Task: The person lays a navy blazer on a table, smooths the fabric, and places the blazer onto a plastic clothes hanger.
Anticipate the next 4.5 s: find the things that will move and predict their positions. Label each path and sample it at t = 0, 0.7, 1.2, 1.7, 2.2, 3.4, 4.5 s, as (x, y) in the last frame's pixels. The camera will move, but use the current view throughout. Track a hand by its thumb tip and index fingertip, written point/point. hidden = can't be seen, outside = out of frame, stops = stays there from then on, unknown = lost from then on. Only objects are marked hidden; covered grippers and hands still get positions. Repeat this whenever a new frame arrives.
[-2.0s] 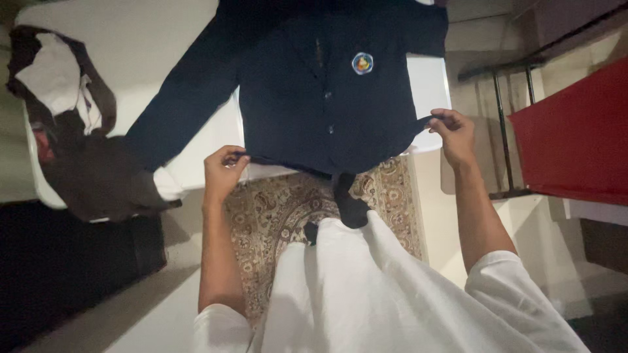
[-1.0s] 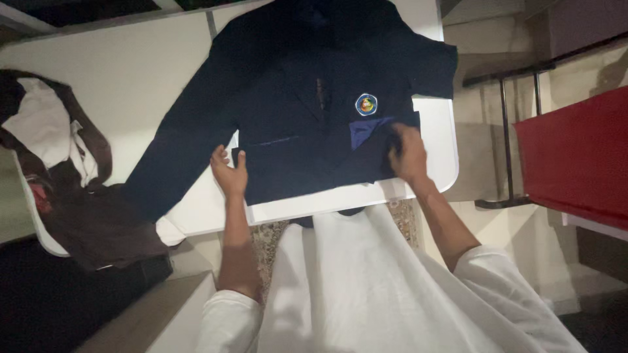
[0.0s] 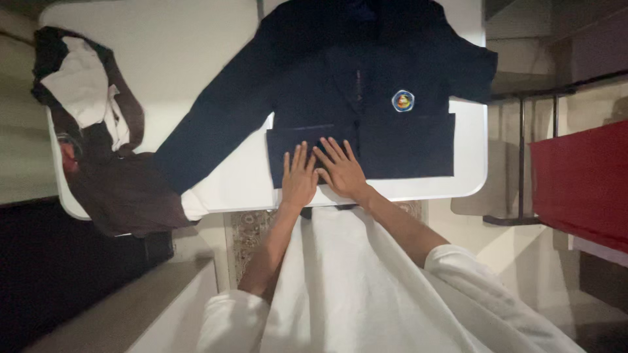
left hand: (317, 171)/(311, 149) (312, 184)/(309, 160) (315, 184)/(308, 160) (384, 192)/(375, 162) (397, 189)/(386, 156) (313, 194)/(298, 172) (311, 155)/(312, 141)
right hand: (318, 171)/(316, 147) (309, 181)/(310, 157) (365, 176)/(367, 161) (375, 170)/(382, 147) (446, 147)/(460, 121) (415, 173)/(424, 150) (414, 144)/(414, 135)

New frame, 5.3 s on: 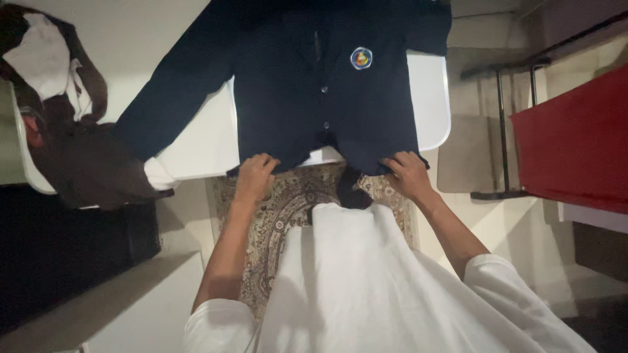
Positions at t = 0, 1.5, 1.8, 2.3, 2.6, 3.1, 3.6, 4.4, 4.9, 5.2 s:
navy blazer: (320, 61) (311, 63) (311, 63) (300, 30) (309, 25) (329, 17) (322, 52) (307, 80) (295, 84) (291, 92)
left hand: (273, 176)/(277, 161) (334, 127)/(330, 116) (354, 84)/(350, 67) outside outside outside (285, 92)/(264, 73) (270, 114)/(249, 95) (155, 111)/(132, 106) (110, 130)/(90, 136)
right hand: (388, 176)/(383, 161) (430, 75)/(436, 67) (446, 3)/outside outside outside (417, 12)/outside (364, 78)/(372, 52) (348, 105)/(357, 79) (335, 105)/(340, 78) (326, 112)/(333, 87)

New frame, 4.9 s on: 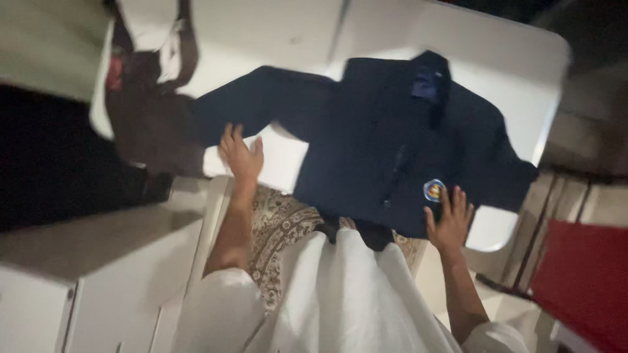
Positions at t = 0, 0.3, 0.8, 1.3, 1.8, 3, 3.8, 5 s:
navy blazer: (396, 169) (389, 173) (369, 173) (361, 170) (409, 185) (398, 188) (420, 191) (474, 176)
left hand: (258, 140)/(240, 128) (207, 133)/(187, 131) (164, 137)/(148, 132) (152, 149)/(138, 145) (306, 114)/(300, 91) (199, 160)/(191, 157) (210, 166)/(203, 162) (390, 307)/(397, 301)
right hand: (427, 209)/(445, 189) (416, 213)/(434, 193) (395, 211)/(414, 193) (367, 191)/(380, 177) (346, 87)/(347, 69) (271, 144)/(276, 120) (302, 181)/(313, 159) (409, 343)/(437, 345)

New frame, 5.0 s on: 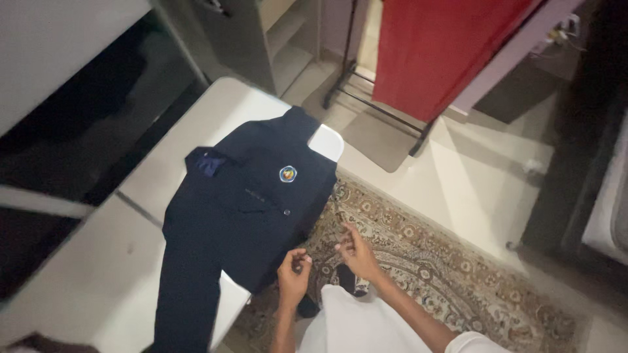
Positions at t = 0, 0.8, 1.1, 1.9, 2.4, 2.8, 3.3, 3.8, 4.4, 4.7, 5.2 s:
left hand: (308, 260)/(304, 252) (366, 234)/(366, 226) (394, 206)/(394, 199) (458, 142)/(457, 138) (492, 82)/(491, 79) (491, 25)/(488, 23) outside outside outside outside outside
right hand: (338, 247)/(342, 224) (396, 232)/(405, 214) (426, 204)/(434, 187) (498, 135)/(498, 127) (510, 80)/(508, 75) (506, 29)/(505, 24) outside outside outside outside outside

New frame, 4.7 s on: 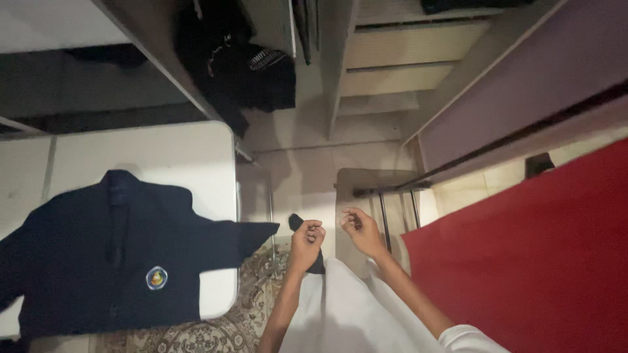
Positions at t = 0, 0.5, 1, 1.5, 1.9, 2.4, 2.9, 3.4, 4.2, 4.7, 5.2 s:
blue plastic hanger: hidden (299, 12) (299, 12) (299, 12) (299, 12) (298, 7) (293, 6) (290, 1) (284, 8) (269, 37) (280, 68)
left hand: (322, 231)/(320, 224) (292, 154)/(291, 148) (280, 90)/(279, 83) (285, 28)/(288, 23) outside outside outside outside outside outside outside
right hand: (344, 223)/(343, 212) (314, 143)/(315, 134) (303, 94)/(303, 86) (303, 36)/(303, 29) (299, 3)/(300, 0) (306, 5)/outside (305, 10)/(307, 7) (305, 8)/(308, 1) (308, 18)/(310, 12) (308, 20)/(308, 13) (291, 27)/(298, 16)

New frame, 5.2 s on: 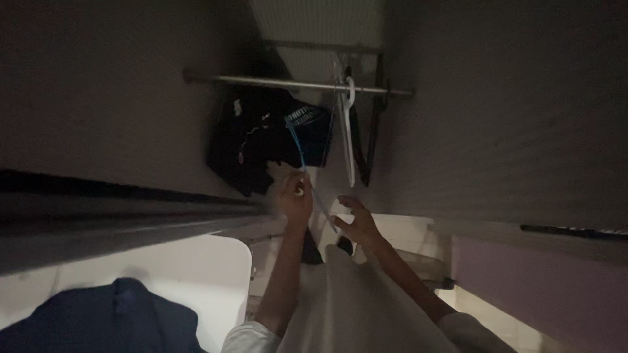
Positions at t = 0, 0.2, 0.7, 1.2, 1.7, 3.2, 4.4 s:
blue plastic hanger: (307, 176) (308, 183) (311, 202) (303, 227) (264, 272) outside outside
left hand: (306, 177)/(305, 175) (312, 189)/(310, 186) (318, 217)/(314, 214) (279, 234)/(265, 231) (240, 273)/(226, 270) outside outside
right hand: (332, 219)/(340, 199) (329, 230)/(340, 205) (338, 238)/(341, 226) (335, 257)/(337, 256) (299, 307)/(300, 299) outside outside

